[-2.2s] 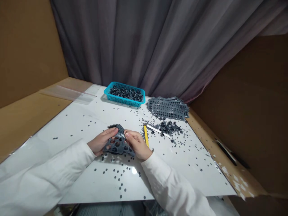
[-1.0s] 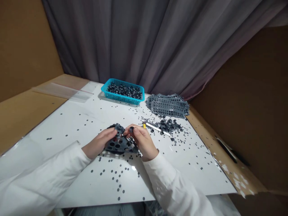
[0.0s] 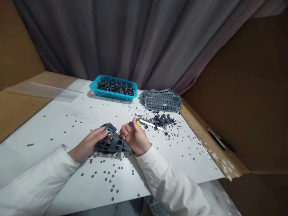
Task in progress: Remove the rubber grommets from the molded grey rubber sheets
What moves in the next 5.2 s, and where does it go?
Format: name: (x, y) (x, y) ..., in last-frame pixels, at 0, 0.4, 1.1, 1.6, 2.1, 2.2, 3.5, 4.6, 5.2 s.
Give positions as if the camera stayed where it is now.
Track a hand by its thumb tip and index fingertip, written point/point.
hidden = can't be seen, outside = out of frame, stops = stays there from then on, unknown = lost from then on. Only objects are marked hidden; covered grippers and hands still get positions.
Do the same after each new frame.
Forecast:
perforated grey rubber sheet: (111, 141) (113, 141) (112, 140) (116, 148) (115, 140) (111, 139) (112, 154) (111, 152) (108, 158)
small dark rubber grommets: (130, 125) (133, 128) hidden hidden (136, 134) (136, 134) hidden hidden hidden
left hand: (109, 131)/(112, 135) (111, 131)/(113, 135) (113, 139)/(112, 146) (113, 136)/(116, 144) (108, 126)/(113, 126) (104, 123)/(108, 121) (115, 134)/(111, 147) (113, 132)/(114, 136) (116, 137)/(113, 144)
right hand: (136, 114)/(130, 131) (138, 115)/(130, 132) (113, 145)/(119, 137) (118, 132)/(122, 142) (139, 118)/(138, 120) (139, 120)/(139, 121) (113, 142)/(114, 146) (121, 127)/(122, 134) (115, 133)/(118, 142)

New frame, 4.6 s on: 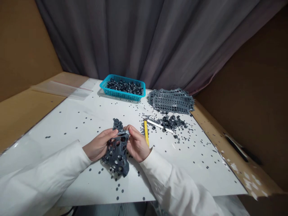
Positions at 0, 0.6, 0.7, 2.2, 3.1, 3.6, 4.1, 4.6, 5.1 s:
perforated grey rubber sheet: (117, 150) (114, 156) (113, 156) (115, 156) (114, 144) (112, 141) (108, 160) (110, 166) (110, 170)
left hand: (120, 131)/(121, 135) (122, 136)/(120, 143) (122, 135)/(120, 142) (120, 137)/(116, 144) (116, 126)/(116, 129) (114, 125)/(115, 127) (113, 135)/(117, 142) (120, 135)/(118, 147) (123, 149)/(115, 152)
right hand: (128, 126)/(129, 133) (122, 132)/(125, 141) (123, 132)/(125, 140) (126, 130)/(128, 139) (133, 78)/(133, 79) (120, 73)/(120, 75) (110, 136)/(118, 134) (115, 145)/(127, 145) (121, 146)/(127, 152)

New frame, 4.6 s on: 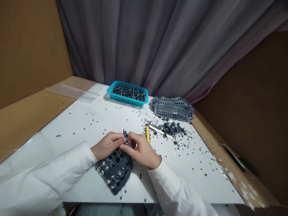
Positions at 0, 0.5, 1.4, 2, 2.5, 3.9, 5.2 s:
perforated grey rubber sheet: (116, 166) (116, 169) (121, 159) (119, 161) (121, 159) (118, 165) (118, 164)
left hand: (126, 138)/(123, 149) (128, 151)/(120, 153) (124, 134)/(121, 142) (129, 141)/(123, 149) (126, 142)/(119, 150) (128, 145)/(128, 150) (126, 142)/(120, 149)
right hand: (122, 147)/(132, 147) (127, 147)/(131, 154) (134, 139)/(135, 142) (131, 138)/(132, 146) (143, 128)/(143, 137) (143, 129)/(142, 138) (130, 140)/(131, 142)

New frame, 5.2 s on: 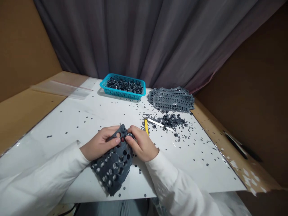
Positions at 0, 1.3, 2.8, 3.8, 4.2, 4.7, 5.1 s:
left hand: (121, 138)/(115, 146) (124, 142)/(122, 150) (124, 141)/(116, 148) (123, 138)/(125, 140) (124, 139)/(122, 145) (123, 135)/(120, 141) (127, 139)/(121, 146)
right hand: (126, 137)/(127, 138) (123, 139)/(125, 140) (126, 139)/(125, 141) (130, 134)/(126, 136) (127, 139)/(128, 144) (128, 134)/(127, 139) (130, 138)/(133, 142)

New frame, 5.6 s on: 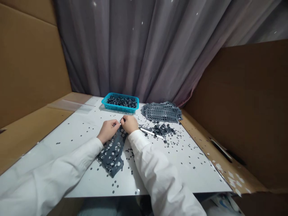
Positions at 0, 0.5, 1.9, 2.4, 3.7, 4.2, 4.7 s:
perforated grey rubber sheet: (113, 151) (113, 149) (117, 147) (119, 146) (117, 143) (116, 145) (115, 151)
small dark rubber grommets: hidden hidden (135, 122) (144, 124) hidden hidden hidden
left hand: (118, 124)/(118, 129) (117, 124)/(117, 128) (122, 126)/(121, 130) (120, 127)/(118, 130) (117, 122)/(115, 126) (116, 124)/(115, 125) (119, 129)/(116, 137)
right hand: (122, 119)/(122, 122) (122, 118)/(122, 120) (138, 121)/(134, 127) (143, 121)/(142, 126) (123, 95)/(124, 94) (116, 130)/(123, 127) (118, 136)/(126, 132)

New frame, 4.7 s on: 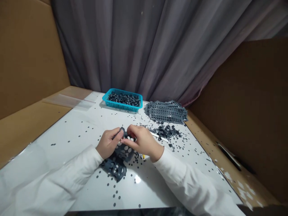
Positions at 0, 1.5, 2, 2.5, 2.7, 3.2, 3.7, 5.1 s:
perforated grey rubber sheet: (118, 158) (111, 140) (113, 144) (119, 147) (119, 143) (115, 141) (115, 145) (115, 140)
left hand: (122, 132)/(119, 141) (109, 117)/(107, 124) (119, 125)/(120, 120) (126, 134)/(123, 142) (123, 126)/(122, 130) (119, 122)/(118, 126) (122, 129)/(118, 137) (113, 118)/(109, 126)
right hand: (122, 141)/(130, 136) (109, 115)/(110, 116) (119, 128)/(120, 130) (128, 134)/(133, 141) (130, 125)/(133, 134) (125, 122)/(128, 131) (130, 123)/(128, 135) (134, 113)/(135, 124)

